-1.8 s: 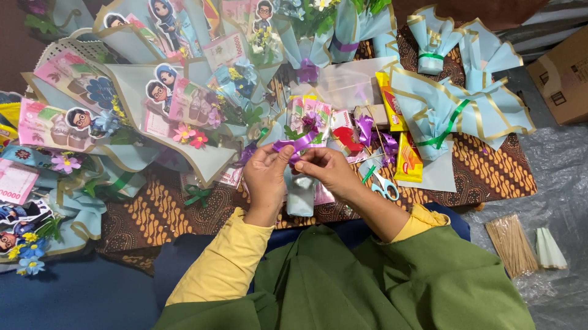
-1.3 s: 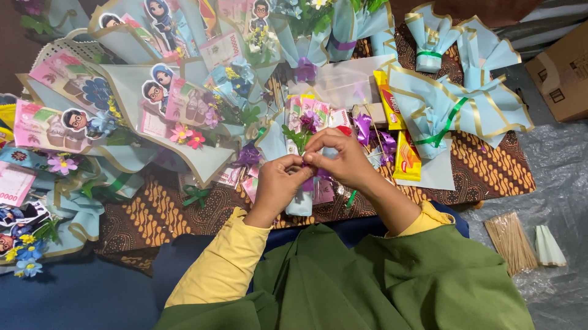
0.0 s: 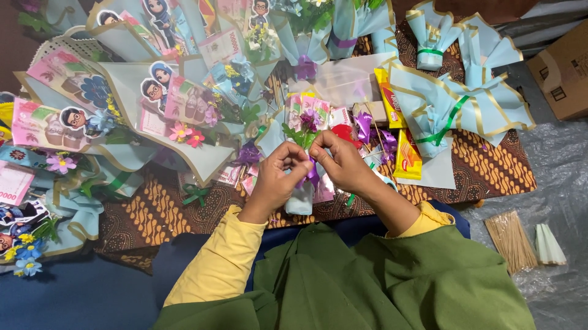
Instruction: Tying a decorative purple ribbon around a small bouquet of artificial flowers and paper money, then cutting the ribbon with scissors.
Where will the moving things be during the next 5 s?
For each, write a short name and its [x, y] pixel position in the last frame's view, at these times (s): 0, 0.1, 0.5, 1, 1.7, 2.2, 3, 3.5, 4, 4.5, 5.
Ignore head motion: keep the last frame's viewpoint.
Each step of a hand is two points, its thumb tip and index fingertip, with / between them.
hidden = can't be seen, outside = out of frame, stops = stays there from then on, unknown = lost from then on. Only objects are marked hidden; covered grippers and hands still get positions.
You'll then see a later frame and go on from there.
purple ribbon bow: [311, 171] [310, 170] [313, 169] [313, 170] [313, 170] [314, 170] [314, 163] [314, 168] [293, 140] [296, 142] [299, 143]
left hand: [311, 162]/[306, 159] [303, 155]/[303, 160] [306, 162]/[306, 151] [308, 165]/[306, 159] [305, 157]/[305, 154] [307, 159]/[305, 158] [307, 158]/[304, 156] [321, 173]/[305, 147] [293, 147]/[272, 132] [298, 148]/[277, 135] [299, 150]/[283, 137]
right hand: [312, 149]/[315, 155] [312, 149]/[314, 155] [314, 148]/[317, 152] [313, 149]/[315, 154] [309, 148]/[309, 147] [312, 149]/[314, 153] [320, 133]/[314, 144] [309, 156]/[309, 152] [304, 150]/[307, 148] [296, 162]/[301, 154] [302, 149]/[303, 142]

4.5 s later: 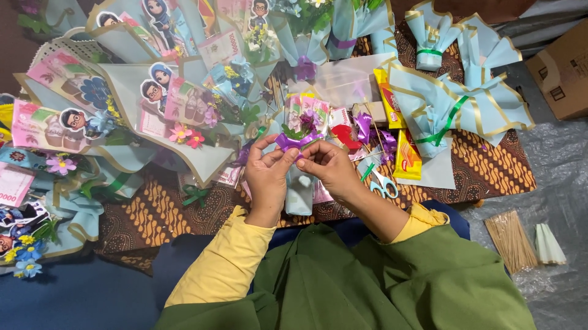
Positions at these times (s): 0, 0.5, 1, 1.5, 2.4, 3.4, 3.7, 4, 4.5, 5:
purple ribbon bow: [296, 143] [299, 144] [307, 155] [312, 157] [313, 168] [304, 179] [303, 181] [345, 147] [369, 170] [369, 170]
purple ribbon bow: [362, 126] [362, 126] [362, 126] [362, 126] [362, 126] [362, 126] [362, 126] [362, 126] [362, 127] [338, 155]
left hand: [298, 149]/[277, 136] [299, 151]/[283, 138] [303, 150]/[300, 144] [304, 151]/[302, 146] [308, 178]/[299, 130] [288, 175]/[288, 168] [281, 172]/[286, 165] [273, 169]/[276, 162] [275, 169]/[280, 164] [326, 191]/[335, 178]
right hand: [296, 163]/[301, 156] [303, 150]/[303, 143] [306, 148]/[310, 147] [312, 146]/[314, 146] [311, 152]/[312, 150] [314, 168]/[315, 168] [318, 169]/[316, 168] [359, 137]/[357, 136] [358, 139]/[368, 138] [341, 166]/[342, 145]

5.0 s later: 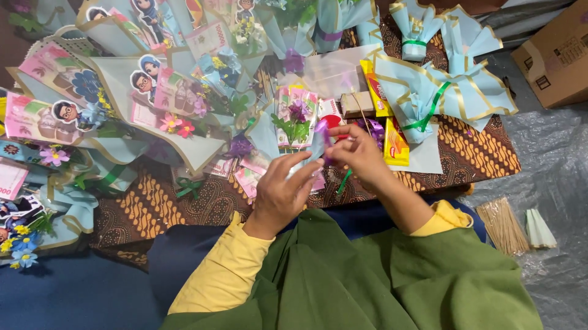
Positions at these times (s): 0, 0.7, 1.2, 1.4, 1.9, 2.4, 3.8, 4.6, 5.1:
purple ribbon bow: [324, 142] [306, 160] [298, 165] [302, 156] [306, 159] [308, 169] [311, 180] [291, 166] [287, 173]
left hand: [313, 175]/[320, 161] [309, 171]/[308, 160] [305, 171]/[301, 172] [312, 176]/[302, 166] [305, 171]/[299, 165] [301, 177]/[298, 167] [299, 190]/[303, 179] [290, 161]/[284, 154] [284, 159]/[280, 156]
right hand: [329, 153]/[329, 133] [311, 165]/[318, 157] [306, 169]/[309, 171] [309, 161]/[310, 166] [311, 159]/[314, 164] [314, 162]/[320, 169] [336, 136]/[336, 138] [298, 186]/[292, 182] [323, 149]/[327, 139]

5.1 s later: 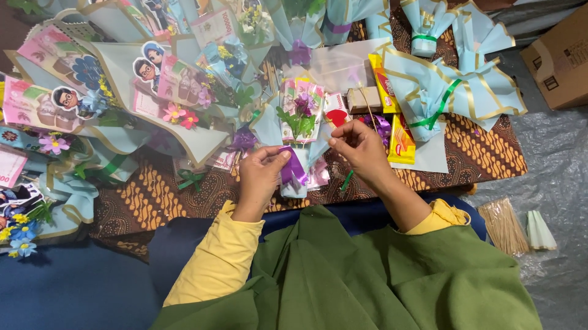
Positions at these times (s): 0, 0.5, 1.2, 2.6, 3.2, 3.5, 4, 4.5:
left hand: [288, 153]/[284, 149] [301, 164]/[291, 154] [282, 159]/[277, 163] [293, 161]/[292, 163] [289, 158]/[289, 154] [294, 159]/[296, 135] [296, 152]/[296, 152] [281, 147]/[287, 151]
right hand: [329, 143]/[333, 133] [309, 155]/[305, 157] [301, 151]/[301, 161] [302, 147]/[303, 142] [304, 146]/[303, 146] [303, 149]/[304, 149] [304, 152]/[306, 146] [299, 160]/[301, 152]

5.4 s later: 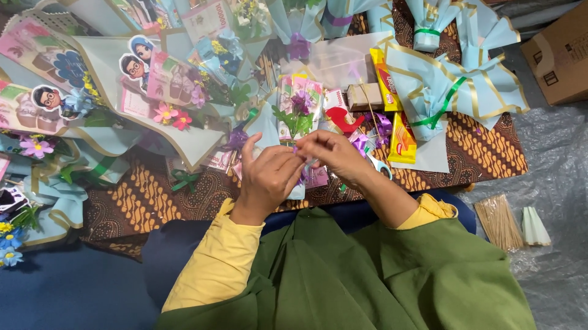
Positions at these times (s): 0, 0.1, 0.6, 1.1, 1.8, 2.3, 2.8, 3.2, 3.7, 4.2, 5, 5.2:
purple ribbon bow: [302, 165] [302, 164] [295, 166] [296, 166] [300, 164] [299, 170] [300, 177] [297, 176] [291, 171] [295, 169] stops
left hand: [304, 160]/[302, 160] [305, 160]/[303, 161] [279, 145]/[285, 149] [286, 148]/[293, 146] [290, 156]/[289, 153] [293, 157]/[298, 155] [299, 163]/[300, 155] [295, 162]/[293, 154] [284, 169]/[280, 166] [287, 169]/[283, 167] [287, 171]/[292, 165] [286, 172]/[292, 165]
right hand: [304, 144]/[298, 145] [302, 152]/[300, 152] [301, 155]/[300, 151] [301, 149]/[304, 146] [307, 144]/[309, 110] [300, 155]/[304, 113] [298, 159]/[306, 113] [294, 158]/[299, 113] [295, 154]/[295, 112] [296, 151]/[280, 119] [293, 148]/[290, 108] [303, 133]/[302, 122]

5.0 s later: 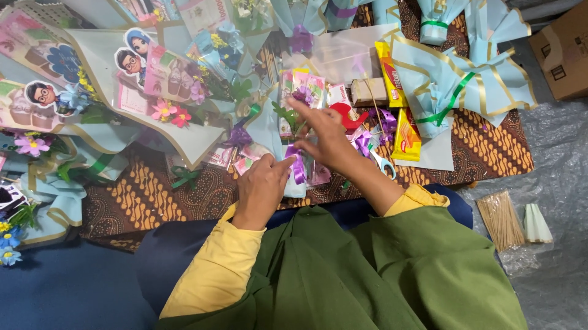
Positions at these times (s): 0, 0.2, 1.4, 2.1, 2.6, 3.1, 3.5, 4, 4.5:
left hand: [288, 169]/[293, 163] [287, 170]/[293, 162] [291, 163]/[289, 161] [291, 158]/[286, 160] [290, 161]/[285, 163] [290, 170]/[288, 166] [297, 178]/[294, 177] [295, 182]/[293, 183] [283, 186]/[286, 183]
right hand: [294, 145]/[291, 104] [304, 130]/[304, 119] [293, 147]/[294, 145] [297, 149]/[297, 146] [301, 152]/[294, 141] [301, 146]/[305, 149] [287, 152]/[295, 157] stops

